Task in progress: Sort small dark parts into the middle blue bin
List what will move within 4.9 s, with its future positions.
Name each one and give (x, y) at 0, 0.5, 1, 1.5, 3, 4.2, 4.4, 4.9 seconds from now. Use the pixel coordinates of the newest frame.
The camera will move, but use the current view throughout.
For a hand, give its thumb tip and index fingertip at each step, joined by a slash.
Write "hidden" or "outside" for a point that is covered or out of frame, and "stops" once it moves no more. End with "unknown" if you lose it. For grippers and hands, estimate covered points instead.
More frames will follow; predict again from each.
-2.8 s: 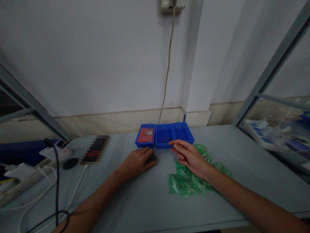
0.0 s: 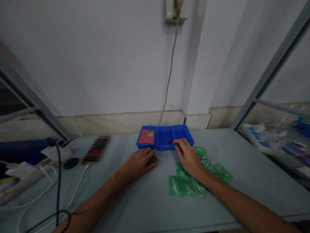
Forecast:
small dark part: hidden (159, 157) (165, 155) (171, 152) (174, 146) hidden hidden (179, 144)
right hand: (177, 147)/(172, 144) (167, 165)/(158, 158) (167, 165)/(165, 166) (171, 153)/(171, 155) (175, 145)/(174, 149) (178, 142)/(181, 152) (178, 141)/(181, 151) (180, 140)/(180, 146)

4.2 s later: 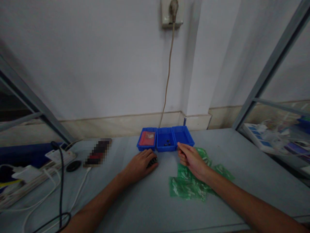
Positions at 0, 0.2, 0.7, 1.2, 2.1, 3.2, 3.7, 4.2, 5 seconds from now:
small dark part: hidden hidden (179, 145) (174, 150) (175, 149) hidden (176, 150) (170, 155) (176, 152)
right hand: (177, 143)/(181, 153) (177, 143)/(181, 152) (179, 142)/(180, 148) (172, 150)/(175, 149) (175, 146)/(176, 154) (177, 145)/(180, 157) (176, 146)/(178, 156) (170, 157)/(172, 156) (175, 150)/(177, 157)

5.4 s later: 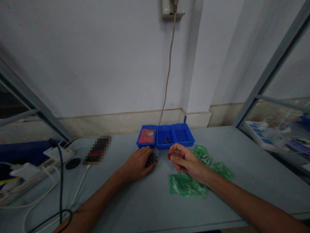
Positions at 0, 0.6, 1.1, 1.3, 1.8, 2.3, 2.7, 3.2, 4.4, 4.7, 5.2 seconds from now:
right hand: (169, 157)/(171, 155) (168, 157)/(169, 156) (170, 152)/(170, 154) (170, 152)/(170, 154) (169, 154)/(171, 153) (170, 151)/(170, 157) (172, 149)/(175, 158) (173, 148)/(174, 155) (169, 153)/(171, 153) (168, 157)/(171, 156) (172, 149)/(172, 154)

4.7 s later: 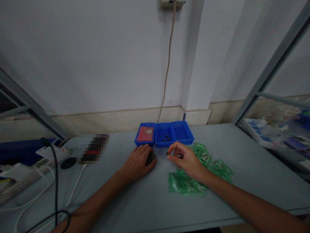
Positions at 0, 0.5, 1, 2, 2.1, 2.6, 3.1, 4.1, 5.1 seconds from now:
small dark part: (167, 154) (170, 150) (177, 144) hidden hidden hidden hidden hidden hidden
small dark part: hidden hidden hidden hidden hidden (156, 158) (164, 161) hidden hidden
right hand: (167, 156)/(170, 154) (171, 147)/(171, 152) (176, 141)/(179, 152) (170, 148)/(170, 135) (169, 150)/(166, 141) (163, 168)/(155, 159) (165, 164)/(164, 163) (167, 161)/(166, 163) (175, 141)/(179, 149)

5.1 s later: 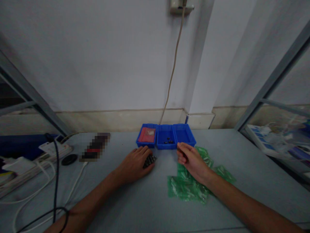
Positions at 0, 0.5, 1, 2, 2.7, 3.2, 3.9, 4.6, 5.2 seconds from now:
small dark part: hidden (174, 148) (175, 152) (169, 158) (167, 162) (174, 157) (171, 153) (172, 155) (169, 156)
right hand: (178, 144)/(181, 152) (174, 150)/(177, 148) (175, 149)/(175, 156) (167, 160)/(171, 160) (167, 162)/(169, 162) (173, 151)/(178, 162) (172, 151)/(173, 156) (173, 153)/(170, 154) (169, 157)/(169, 153)

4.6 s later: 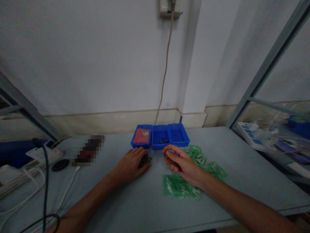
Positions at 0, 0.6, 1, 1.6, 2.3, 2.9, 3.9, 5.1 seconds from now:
small dark part: hidden hidden hidden hidden (162, 160) (166, 152) (170, 147) (169, 153)
right hand: (166, 152)/(164, 153) (163, 156)/(163, 153) (169, 148)/(167, 147) (159, 168)/(151, 157) (163, 163)/(164, 162) (167, 149)/(169, 153) (170, 145)/(172, 151) (168, 149)/(170, 159)

